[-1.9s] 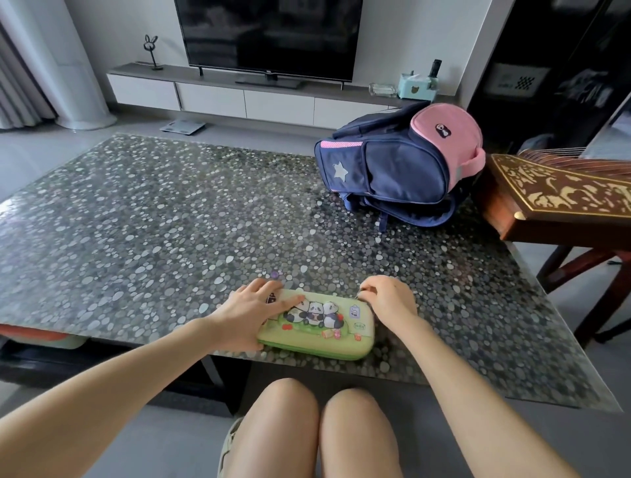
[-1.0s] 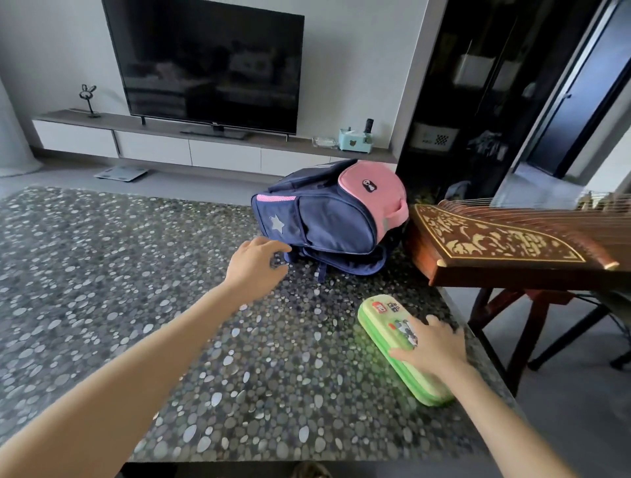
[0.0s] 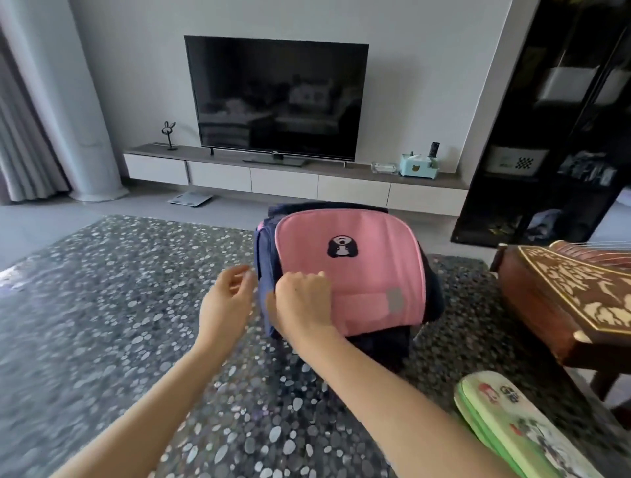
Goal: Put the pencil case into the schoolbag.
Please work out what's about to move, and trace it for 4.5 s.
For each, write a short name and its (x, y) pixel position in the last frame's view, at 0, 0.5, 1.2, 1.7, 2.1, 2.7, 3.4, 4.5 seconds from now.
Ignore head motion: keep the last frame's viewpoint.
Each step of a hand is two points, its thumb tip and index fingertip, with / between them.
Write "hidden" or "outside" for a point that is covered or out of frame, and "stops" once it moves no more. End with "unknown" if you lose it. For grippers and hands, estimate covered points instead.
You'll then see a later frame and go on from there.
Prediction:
navy and pink schoolbag: (345, 276) (316, 320) (296, 378) (295, 376) (293, 381) (292, 405) (300, 395) (274, 411)
left hand: (253, 268)/(251, 261) (228, 367)/(230, 311) (362, 465)/(318, 412) (332, 453)/(309, 454) (340, 470)/outside (336, 346)/(318, 336) (184, 328)/(206, 315) (148, 366)/(148, 374)
right hand: (285, 307)/(291, 306) (371, 370)/(395, 371) (349, 412)/(361, 399) (336, 438)/(334, 441) (382, 384)/(370, 377) (361, 377)/(367, 363) (339, 416)/(369, 425) (336, 470)/outside

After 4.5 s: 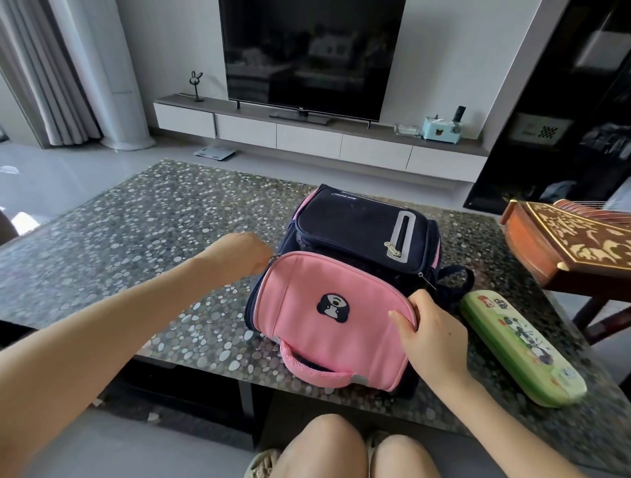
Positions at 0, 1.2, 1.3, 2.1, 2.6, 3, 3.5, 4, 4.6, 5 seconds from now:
green panda pencil case: (522, 346) (522, 346) (522, 346) (522, 346) (513, 338) (505, 317) (332, 354) (319, 352) (320, 343) (330, 320)
navy and pink schoolbag: (347, 284) (343, 283) (339, 284) (348, 306) (347, 308) (344, 305) (345, 303) (335, 294) (335, 289) (338, 281)
left hand: (257, 257)/(256, 262) (242, 342)/(231, 360) (232, 336)/(229, 342) (275, 367)/(272, 348) (281, 359)/(271, 352) (296, 355)/(299, 333) (308, 357)/(313, 321) (304, 368)/(320, 321) (312, 361)/(322, 310) (329, 336)/(327, 292)
right hand: (389, 314)/(408, 316) (337, 297)/(351, 292) (329, 317)/(338, 324) (467, 351)/(508, 316) (496, 373)/(537, 337) (502, 361)/(534, 334) (340, 407)/(351, 357) (359, 313)/(350, 319) (373, 328)/(360, 312) (364, 306)/(361, 289)

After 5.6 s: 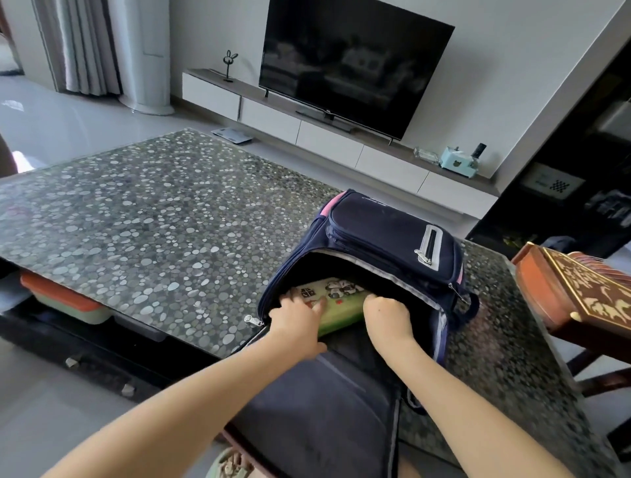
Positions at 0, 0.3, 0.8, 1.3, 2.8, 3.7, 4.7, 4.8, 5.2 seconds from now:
green panda pencil case: (330, 304) (344, 308) (364, 310) (373, 312) hidden hidden hidden hidden hidden
navy and pink schoolbag: (360, 288) (362, 291) (354, 290) (365, 298) (373, 289) (425, 299) (405, 305) (405, 303) (407, 308)
left hand: (324, 342)/(322, 290) (337, 334)/(332, 300) (359, 333)/(359, 305) (333, 305)/(327, 294) (283, 330)/(283, 322) (333, 327)/(329, 304) (344, 303)/(325, 298) (339, 299)/(323, 306) (324, 317)/(315, 326)
right hand: (383, 327)/(379, 318) (422, 338)/(432, 331) (423, 350)/(433, 305) (424, 350)/(447, 312) (436, 326)/(451, 343) (341, 337)/(343, 339) (336, 263)/(347, 272) (347, 248)/(356, 262) (331, 276)/(335, 280)

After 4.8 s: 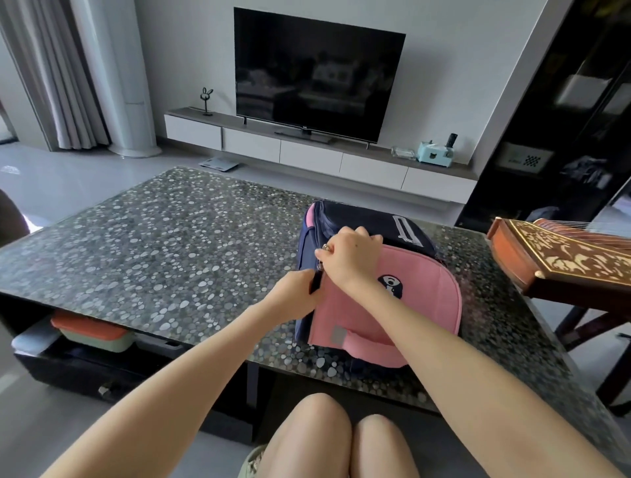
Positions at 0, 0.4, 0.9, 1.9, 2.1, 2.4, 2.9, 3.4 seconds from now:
navy and pink schoolbag: (377, 282) (380, 285) (375, 290) (376, 296) (380, 296) (380, 291) (409, 290) (439, 250)
left hand: (320, 287)/(307, 294) (311, 304)/(304, 312) (314, 320)/(296, 327) (378, 277)/(369, 274) (358, 279)/(356, 264) (351, 297)/(324, 307) (397, 301)/(388, 279) (368, 281)/(353, 241)
right hand: (319, 244)/(329, 254) (310, 268)/(313, 271) (367, 248)/(368, 249) (460, 385)/(464, 406) (466, 375)/(459, 389) (456, 339)/(455, 349) (488, 333)/(470, 355) (512, 242)/(522, 251)

